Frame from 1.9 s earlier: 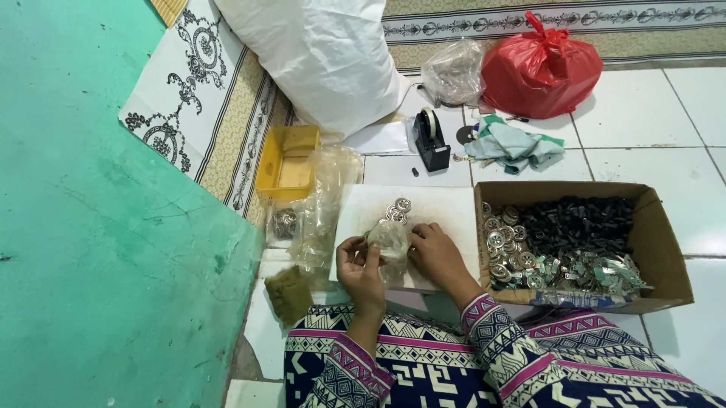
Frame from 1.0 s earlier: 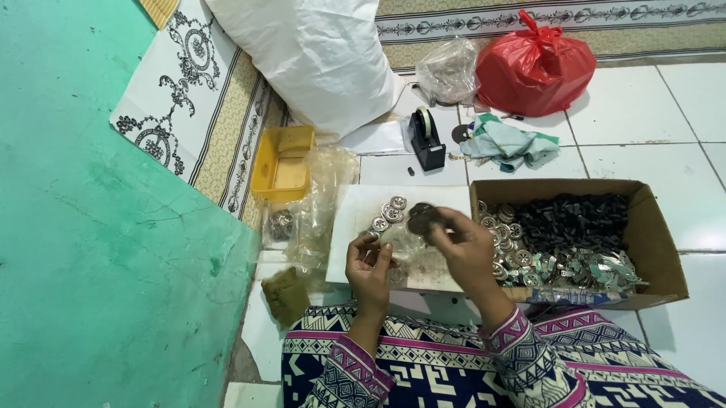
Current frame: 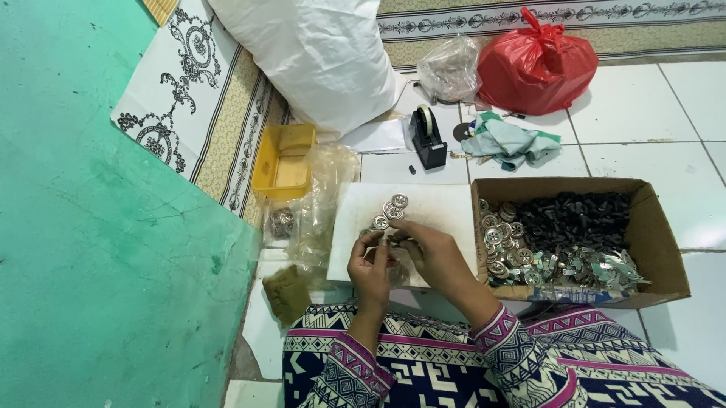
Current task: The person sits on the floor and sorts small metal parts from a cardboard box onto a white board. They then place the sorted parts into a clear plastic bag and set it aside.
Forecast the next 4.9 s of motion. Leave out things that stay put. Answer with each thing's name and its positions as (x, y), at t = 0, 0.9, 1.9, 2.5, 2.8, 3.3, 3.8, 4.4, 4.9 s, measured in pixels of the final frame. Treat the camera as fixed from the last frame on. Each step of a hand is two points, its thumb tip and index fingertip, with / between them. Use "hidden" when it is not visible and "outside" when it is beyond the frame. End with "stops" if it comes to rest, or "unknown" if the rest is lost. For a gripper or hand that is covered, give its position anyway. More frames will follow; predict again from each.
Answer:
small clear plastic bag: (394, 256) (397, 249) (344, 241) (388, 244) (397, 243) (398, 249) (392, 249) (395, 241) (392, 250)
stack of round metal discs: (381, 222) (381, 222) (376, 243) (412, 235) (421, 232) (409, 218) (392, 234) hidden hidden
left hand: (384, 240)/(382, 233) (383, 245)/(377, 238) (339, 242)/(326, 240) (376, 242)/(363, 236) (389, 240)/(378, 235) (390, 233)/(383, 233) (378, 233)/(378, 232) (389, 246)/(381, 236) (373, 235)/(367, 230)
right hand: (404, 241)/(391, 223) (404, 236)/(405, 224) (368, 259)/(364, 237) (415, 241)/(415, 228) (422, 234)/(422, 223) (418, 222)/(414, 208) (402, 236)/(396, 225) (403, 249)/(399, 221) (405, 227)/(404, 215)

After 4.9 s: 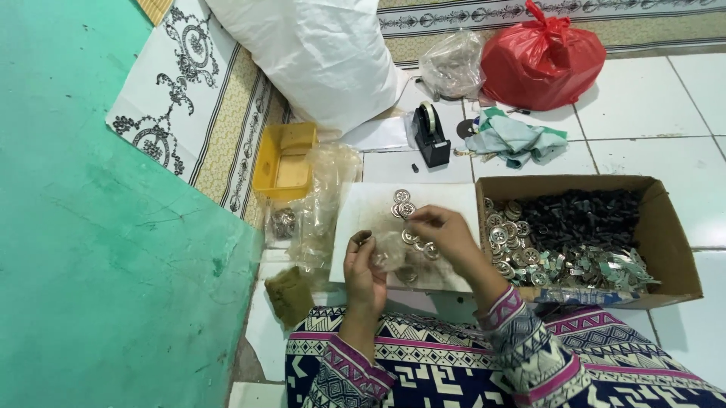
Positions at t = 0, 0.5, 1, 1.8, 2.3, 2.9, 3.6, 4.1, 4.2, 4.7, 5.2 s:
small clear plastic bag: (394, 254) (396, 254) (393, 239) (409, 246) (404, 252) (404, 251) (407, 249) (405, 249) (409, 247) (410, 247) (417, 248)
stack of round metal discs: (403, 204) (395, 209) (404, 210) (428, 211) (399, 243) (402, 245) hidden hidden hidden hidden hidden
round metal disc: hidden hidden hidden (432, 254) (432, 254) (432, 254) (432, 254) (426, 255) (428, 250) (438, 221) (423, 231)
left hand: (374, 238)/(369, 233) (376, 238)/(375, 231) (380, 242)/(372, 228) (387, 244)/(381, 228) (384, 243)/(372, 229) (397, 247)/(387, 234) (391, 245)/(376, 230) (395, 246)/(382, 230) (401, 248)/(389, 232) (400, 245)/(384, 230) (413, 237)/(397, 216)
right hand: (407, 230)/(406, 218) (395, 215)/(389, 197) (419, 250)/(412, 242) (434, 211)/(438, 191) (407, 239)/(416, 206) (405, 240)/(402, 224) (427, 225)/(422, 212) (424, 258)/(417, 245) (410, 259)/(415, 245) (432, 230)/(439, 213) (431, 219)/(428, 208)

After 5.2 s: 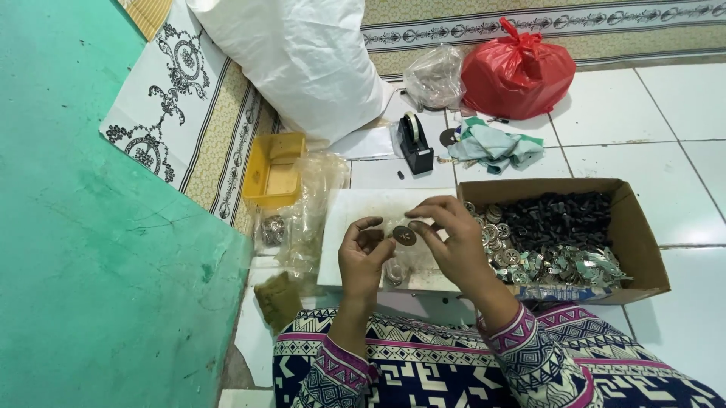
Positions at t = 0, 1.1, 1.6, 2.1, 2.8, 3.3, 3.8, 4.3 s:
small clear plastic bag: (399, 252) (414, 251) (424, 246) (416, 246) (413, 250) (414, 258) stops
left hand: (396, 241)/(381, 221) (426, 282)/(399, 217) (430, 287)/(423, 265) (409, 227)/(398, 224) (401, 223)/(392, 206) (394, 233)/(401, 228) (386, 233)/(394, 237) (396, 215)/(388, 207)
right hand: (412, 223)/(408, 213) (436, 247)/(441, 244) (431, 212)/(442, 207) (415, 218)/(424, 205) (416, 218)/(414, 215) (430, 216)/(427, 204) (426, 221)/(427, 206) (414, 230)/(420, 217)

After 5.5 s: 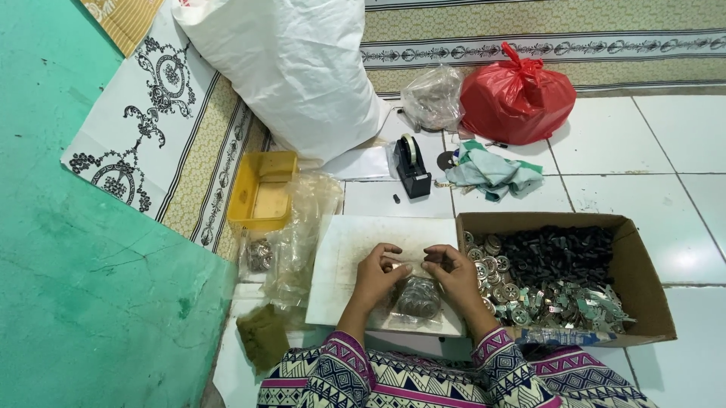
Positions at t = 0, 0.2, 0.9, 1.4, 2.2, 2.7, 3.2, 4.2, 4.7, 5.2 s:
small clear plastic bag: (416, 295) (414, 296) (412, 282) (414, 284) (414, 283) (413, 282) (415, 279) (413, 284) (416, 277) (416, 272)
strip of clear tape: hidden hidden hidden hidden (423, 181) (406, 195) (409, 250) (416, 257) hidden hidden
left hand: (407, 267)/(399, 254) (408, 271)/(403, 256) (401, 253)/(399, 244) (402, 254)/(400, 243) (401, 254)/(399, 244) (401, 252)/(395, 238) (403, 251)/(395, 235) (418, 259)/(399, 238) (415, 261)/(403, 235) (387, 247)/(378, 247)
right hand: (423, 267)/(426, 251) (420, 269)/(419, 257) (425, 199)/(426, 199) (422, 170)/(424, 174) (425, 185)/(438, 189) (407, 192)/(407, 196) (414, 250)/(414, 251) (413, 261)/(432, 253) (410, 295)/(426, 275) (445, 282)/(441, 272)

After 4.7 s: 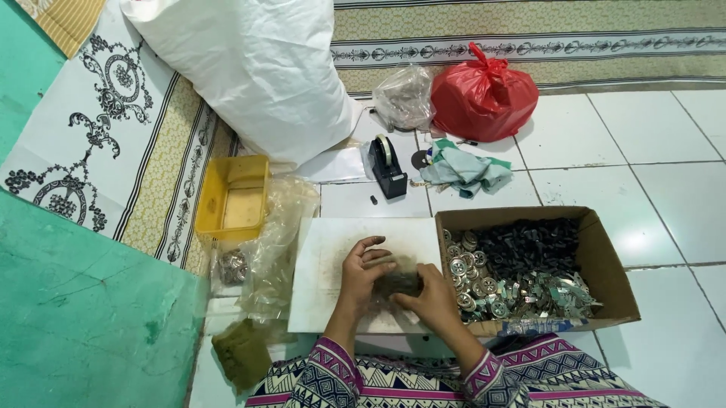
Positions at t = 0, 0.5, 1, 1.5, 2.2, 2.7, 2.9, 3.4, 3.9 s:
small clear plastic bag: (397, 280) (396, 274) (404, 276) (408, 266) (273, 248) (230, 273) (234, 283) (235, 282) (230, 286)
left hand: (396, 265)/(382, 239) (366, 252)/(357, 253) (392, 263)/(383, 261) (395, 264)/(383, 244) (255, 240)/(227, 239) (205, 268)/(185, 277) (213, 274)/(193, 273) (213, 262)/(203, 252) (294, 251)/(289, 250)
right hand: (392, 298)/(406, 277) (426, 282)/(421, 273) (405, 290)/(420, 276) (410, 275)/(416, 256) (271, 250)/(287, 226) (237, 278)/(237, 258) (230, 286)/(221, 276) (235, 296)/(224, 277) (275, 298)/(268, 281)

